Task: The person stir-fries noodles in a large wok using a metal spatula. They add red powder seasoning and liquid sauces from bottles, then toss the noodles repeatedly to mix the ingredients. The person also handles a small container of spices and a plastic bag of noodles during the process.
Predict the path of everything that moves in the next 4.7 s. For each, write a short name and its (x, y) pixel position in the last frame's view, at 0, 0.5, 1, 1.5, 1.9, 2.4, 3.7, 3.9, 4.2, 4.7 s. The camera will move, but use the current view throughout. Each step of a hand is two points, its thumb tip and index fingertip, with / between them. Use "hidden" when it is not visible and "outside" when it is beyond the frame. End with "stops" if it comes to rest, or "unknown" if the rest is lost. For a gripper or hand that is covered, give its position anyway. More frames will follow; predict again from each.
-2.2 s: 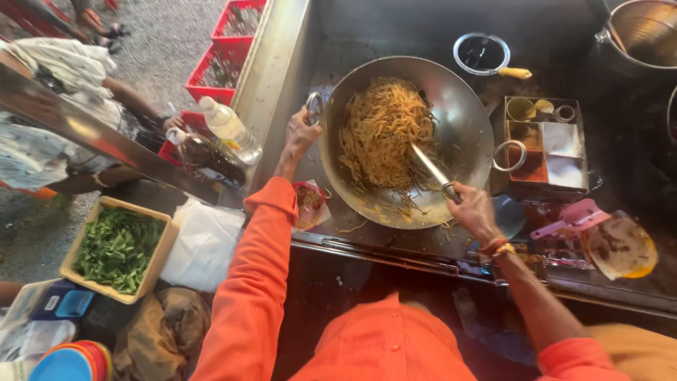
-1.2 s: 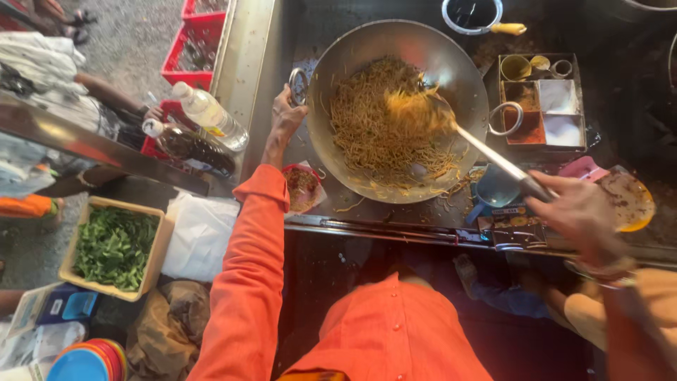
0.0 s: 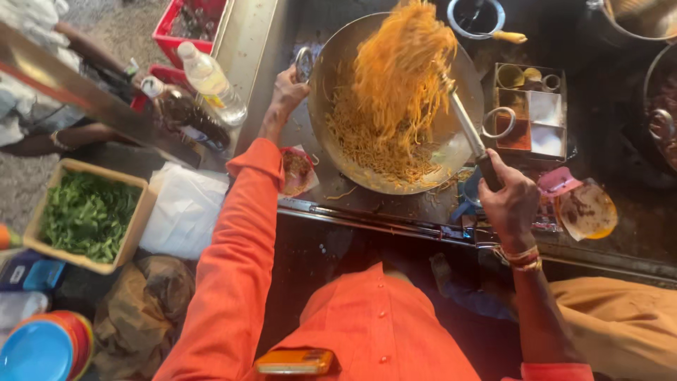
long metal spatula: (463, 119) (455, 159) (415, 86) (464, 135) (432, 150) (406, 136) (450, 128) (468, 137) (434, 156) (414, 172)
stir-fried noodles: (397, 93) (380, 122) (379, 127) (380, 123) (384, 113) (383, 98) (389, 107) (392, 120) (381, 117) (364, 122)
left hand: (306, 92)/(305, 87) (305, 90)/(291, 57) (303, 96)/(287, 59) (307, 92)/(288, 57) (308, 90)/(299, 62) (302, 91)/(303, 66) (299, 97)/(303, 77) (304, 91)/(289, 65) (307, 92)/(290, 62) (303, 92)/(299, 71)
right hand: (483, 181)/(489, 155) (483, 221)/(488, 196) (457, 126)/(453, 109) (502, 159)/(502, 144) (467, 176)/(466, 161) (436, 169)/(439, 155) (474, 168)/(476, 143) (505, 189)/(506, 164) (456, 184)/(451, 180) (440, 194)/(438, 197)

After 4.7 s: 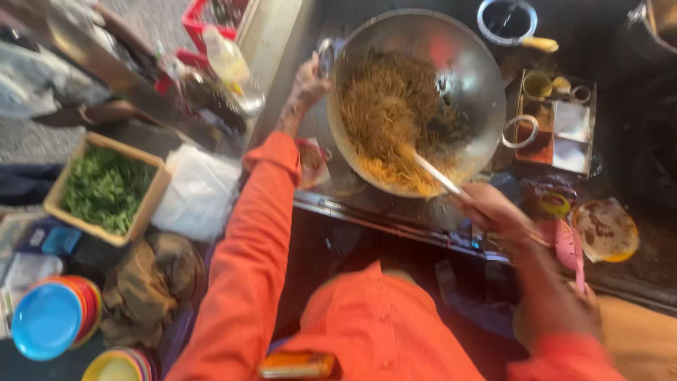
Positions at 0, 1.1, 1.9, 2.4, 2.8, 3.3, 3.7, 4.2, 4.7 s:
long metal spatula: (436, 175) (492, 162) (497, 126) (553, 130) (516, 165) (503, 170) (446, 124) (436, 127) (501, 177)
stir-fried noodles: (387, 119) (403, 124) (407, 107) (409, 111) (400, 111) (399, 103) (379, 83) (386, 99) (397, 109)
left hand: (327, 84)/(325, 63) (327, 79)/(309, 40) (332, 71)/(311, 34) (336, 69)/(314, 33) (329, 73)/(314, 40) (324, 76)/(311, 41) (314, 74)/(305, 48) (320, 74)/(312, 56) (320, 81)/(308, 50)
right hand: (461, 199)/(459, 202) (514, 228)/(529, 202) (580, 133)/(571, 120) (583, 158)/(586, 146) (561, 166)/(558, 164) (556, 196)/(552, 184) (486, 168)/(478, 149) (460, 165)/(460, 146) (529, 203)/(524, 192)

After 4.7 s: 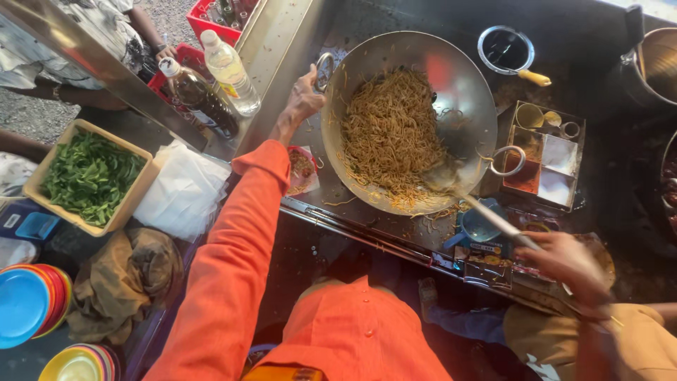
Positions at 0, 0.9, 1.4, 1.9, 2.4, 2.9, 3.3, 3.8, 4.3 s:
long metal spatula: (487, 213) (435, 152) (492, 161) (510, 197) (486, 231) (568, 212) (535, 193) (531, 219) (562, 202)
stir-fried noodles: (394, 132) (388, 115) (402, 126) (402, 158) stops
left hand: (321, 94)/(314, 63) (316, 98)/(316, 67) (324, 133)/(331, 107) (300, 226)/(305, 207) (339, 277)/(345, 259) (313, 336)/(313, 317) (305, 349)/(303, 329) (301, 340)/(299, 321) (300, 334)/(298, 315)
right hand: (511, 243)/(508, 230) (455, 191)/(458, 172) (490, 236)/(506, 213) (493, 274)/(515, 258) (484, 300)/(506, 282) (538, 269)/(559, 253) (545, 267)/(565, 244) (580, 295)/(586, 273) (595, 270)/(612, 245)

